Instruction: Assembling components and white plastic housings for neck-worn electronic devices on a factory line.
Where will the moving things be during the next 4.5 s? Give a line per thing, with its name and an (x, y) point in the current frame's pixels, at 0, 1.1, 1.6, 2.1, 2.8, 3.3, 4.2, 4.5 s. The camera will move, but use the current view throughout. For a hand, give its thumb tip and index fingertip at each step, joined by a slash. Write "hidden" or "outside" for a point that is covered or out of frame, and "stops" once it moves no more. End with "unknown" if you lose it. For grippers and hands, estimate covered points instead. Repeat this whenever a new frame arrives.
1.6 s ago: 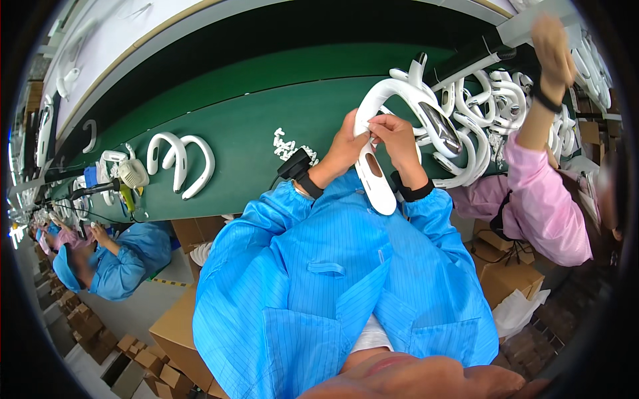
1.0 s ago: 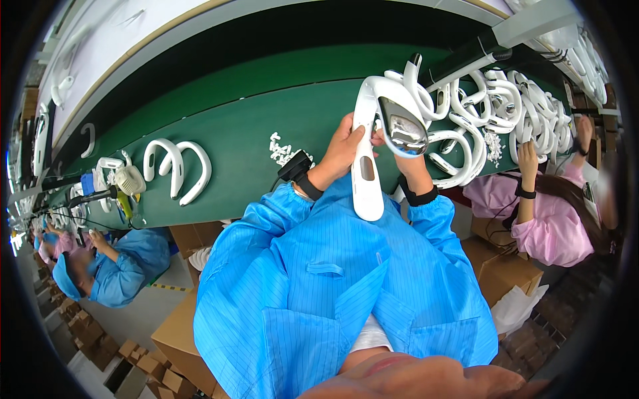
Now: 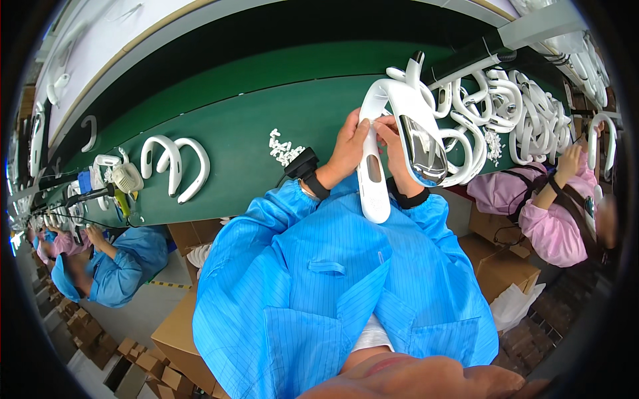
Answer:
white neck fan housing: (394, 95) (522, 127) (565, 40) (554, 17) hidden hidden hidden hidden
white neck fan housing: hidden (435, 141) (435, 141) (435, 141) (435, 141) (435, 141) (391, 117) (391, 105)
left hand: (368, 124)/(374, 114) (508, 113)/(505, 80) (407, 98)/(406, 93) (403, 99)/(400, 96) (399, 87)/(394, 85) (420, 131)/(418, 125) (353, 135)/(351, 116) (347, 110)/(344, 104)
right hand: (382, 139)/(379, 130) (501, 149)/(497, 133) (575, 42)/(582, 58) unknown

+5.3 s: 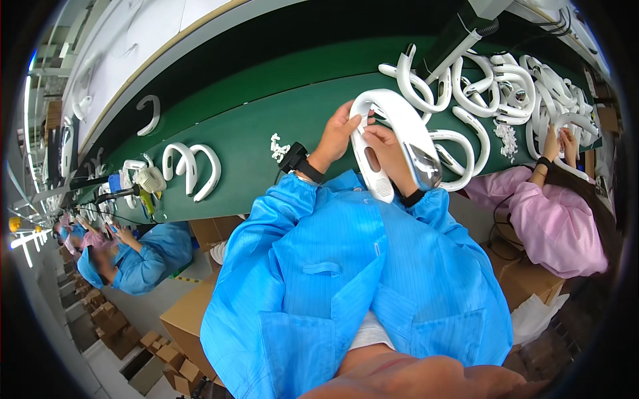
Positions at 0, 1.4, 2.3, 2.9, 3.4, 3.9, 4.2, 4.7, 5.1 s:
white neck fan housing: (389, 105) (368, 91) (364, 92) (337, 128) (354, 125) (374, 121) (396, 59) (587, 123) hidden
left hand: (361, 119)/(359, 99) (377, 142)/(382, 120) (370, 133)/(379, 118) unknown
right hand: (368, 137)/(364, 135) (377, 132)/(371, 127) (380, 139)/(385, 124) (378, 138)/(388, 113) (380, 135)/(391, 107) (381, 125)/(386, 104) (405, 142)/(395, 128) (537, 165)/(525, 138) unknown

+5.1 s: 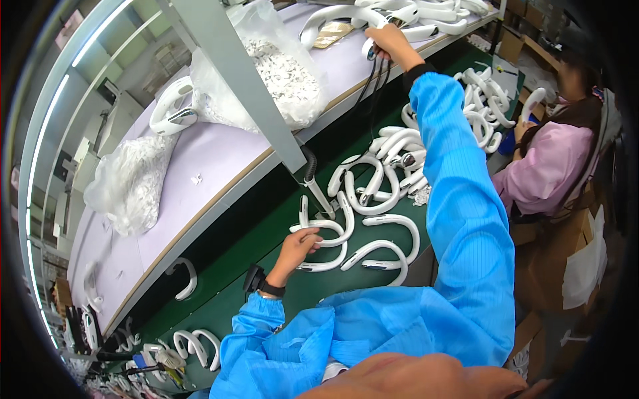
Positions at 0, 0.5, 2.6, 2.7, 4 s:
white neck fan housing: (389, 246) (389, 246) (339, 237) (339, 235) (351, 212)
left hand: (314, 238)/(318, 232) (325, 238)/(327, 231) (341, 253)/(348, 242) (341, 251)/(348, 240) (349, 255)/(349, 238)
right hand: (368, 35)/(374, 48) (388, 49)/(392, 51) (425, 197)/(423, 195) (425, 196)/(422, 195) (355, 248)/(348, 245)

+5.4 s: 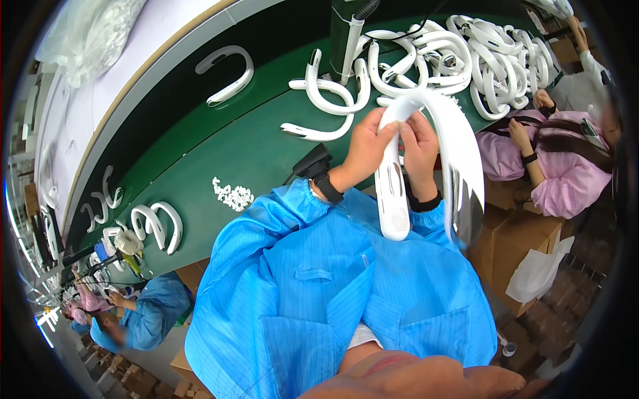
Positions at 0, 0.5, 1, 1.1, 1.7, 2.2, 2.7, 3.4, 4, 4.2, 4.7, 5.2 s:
white neck fan housing: (424, 103) (361, 120) (384, 117) (401, 110) outside hidden hidden hidden hidden hidden hidden hidden
white neck fan housing: (248, 70) (248, 70) (248, 70) (248, 70) (296, 40) (299, 44) (292, 39) (207, 96) (210, 112) (228, 110) (236, 103) (229, 114)
small white plastic insert: hidden hidden hidden hidden hidden hidden hidden hidden (254, 124) (258, 116) (269, 130) (270, 140)
left hand: (398, 128)/(400, 118) (355, 119)/(363, 111) (392, 112)/(401, 99) (411, 94)/(425, 97) (287, 74)/(284, 73) (278, 74)/(275, 61) (282, 64)/(276, 57) (205, 126)/(202, 119) (213, 140)/(221, 132) (230, 137)/(243, 127) (260, 144)/(273, 138) (265, 156)/(273, 137)
right hand: (404, 128)/(405, 110) (375, 131)/(376, 111) (390, 181)/(373, 172) (419, 172)/(400, 160) unknown

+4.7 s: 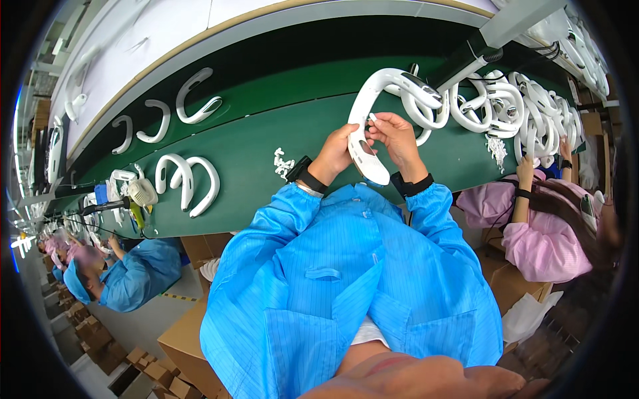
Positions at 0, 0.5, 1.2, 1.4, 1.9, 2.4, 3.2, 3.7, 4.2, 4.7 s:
white neck fan housing: (381, 80) (387, 85) (391, 94) (389, 94) (391, 93) (349, 97) (262, 166) (241, 152) (264, 135) (295, 116)
left hand: (357, 128)/(368, 127) (366, 140)/(372, 126) (370, 135)/(368, 113) (375, 131)/(378, 117) (377, 129)/(385, 129) (353, 137)/(362, 136) (260, 190)/(266, 185) (263, 163)/(264, 157) (285, 153)/(278, 140) (305, 155)/(309, 131)
right hand: (380, 122)/(375, 118) (385, 126)/(380, 124) (377, 131)/(375, 130) (384, 132)/(386, 124) (386, 133)/(385, 121) (360, 137)/(355, 129) (311, 166)/(312, 160) (313, 158)/(314, 157) (313, 143)/(309, 141) (316, 146)/(314, 144)

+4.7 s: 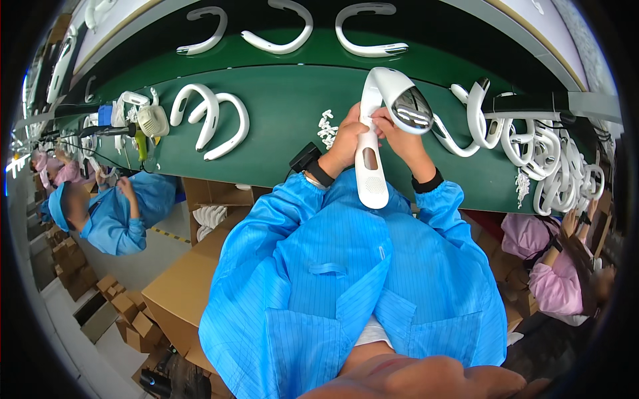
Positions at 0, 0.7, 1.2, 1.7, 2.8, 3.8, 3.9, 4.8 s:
white neck fan housing: (380, 88) (410, 102) (489, 158) (611, 158) hidden hidden hidden hidden
white neck fan housing: (340, 28) (340, 28) (340, 28) (340, 28) (393, 72) (310, 79) (310, 83) (294, 120)
white neck fan housing: (307, 28) (307, 28) (307, 28) (307, 28) (335, 57) (181, 122) stops
white neck fan housing: (220, 30) (220, 30) (220, 30) (220, 30) (220, 30) (220, 30) (220, 30) (358, 84)
left hand: (370, 130)/(378, 106) (392, 121)/(396, 105) (477, 155)/(481, 145) (453, 82)/(449, 77) (396, 73)/(400, 65) (188, 162)/(189, 151) (185, 165)/(186, 154) (175, 157)/(168, 140)
right hand: (379, 122)/(376, 120) (406, 125)/(404, 116) (463, 188)/(457, 171) (592, 158)/(591, 158) unknown

